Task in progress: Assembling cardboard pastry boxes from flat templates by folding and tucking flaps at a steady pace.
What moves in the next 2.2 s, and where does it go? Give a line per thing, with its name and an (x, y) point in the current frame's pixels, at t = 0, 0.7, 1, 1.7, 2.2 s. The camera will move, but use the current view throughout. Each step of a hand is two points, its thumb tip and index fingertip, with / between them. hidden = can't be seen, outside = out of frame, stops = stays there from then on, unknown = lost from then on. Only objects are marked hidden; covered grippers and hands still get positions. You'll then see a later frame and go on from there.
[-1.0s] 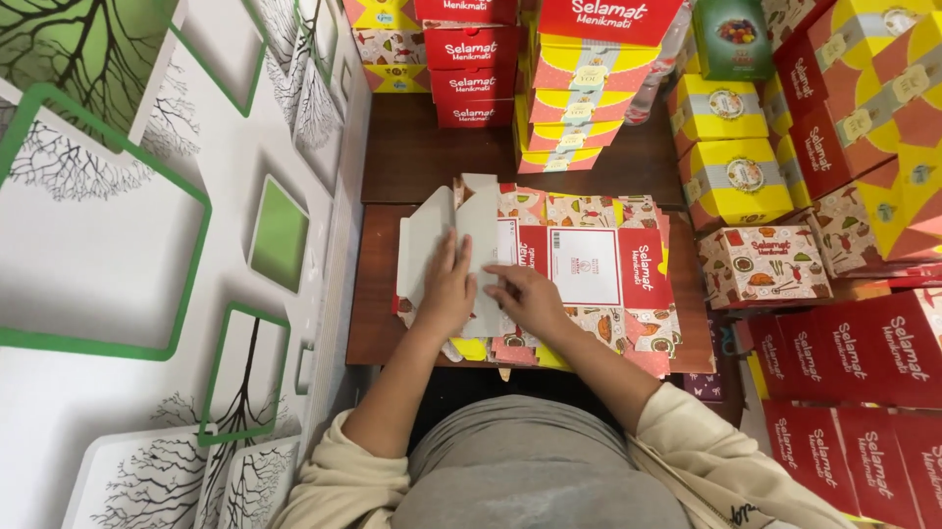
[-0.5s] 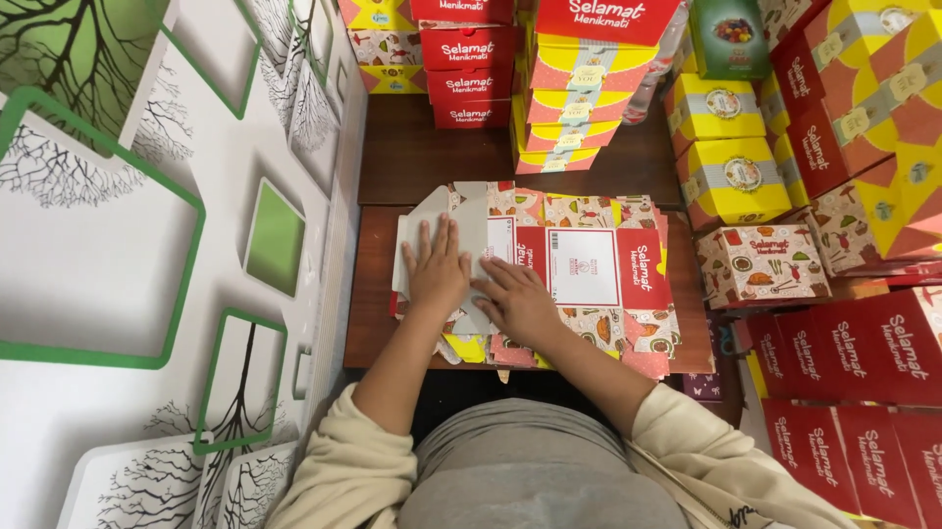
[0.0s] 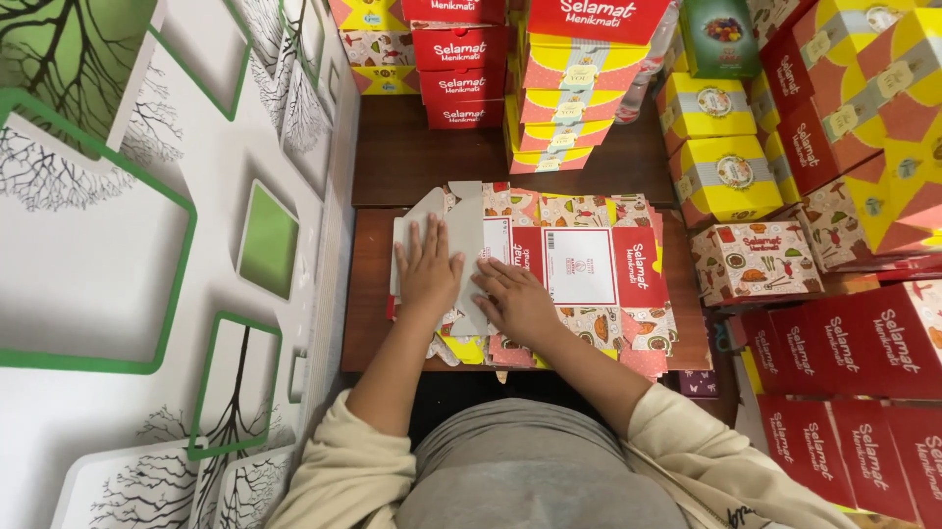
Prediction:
flat cardboard pastry box template with grey inside: (456, 262) (458, 266) (458, 264) (515, 272) (505, 272)
left hand: (457, 254)/(440, 224) (463, 283)/(436, 251) (446, 277)/(410, 244) (420, 269)/(394, 241) (410, 269)/(405, 264)
right hand: (475, 301)/(474, 280) (478, 298)/(477, 266) (476, 297)/(471, 280) (619, 290)/(626, 246) (564, 280)/(559, 261)

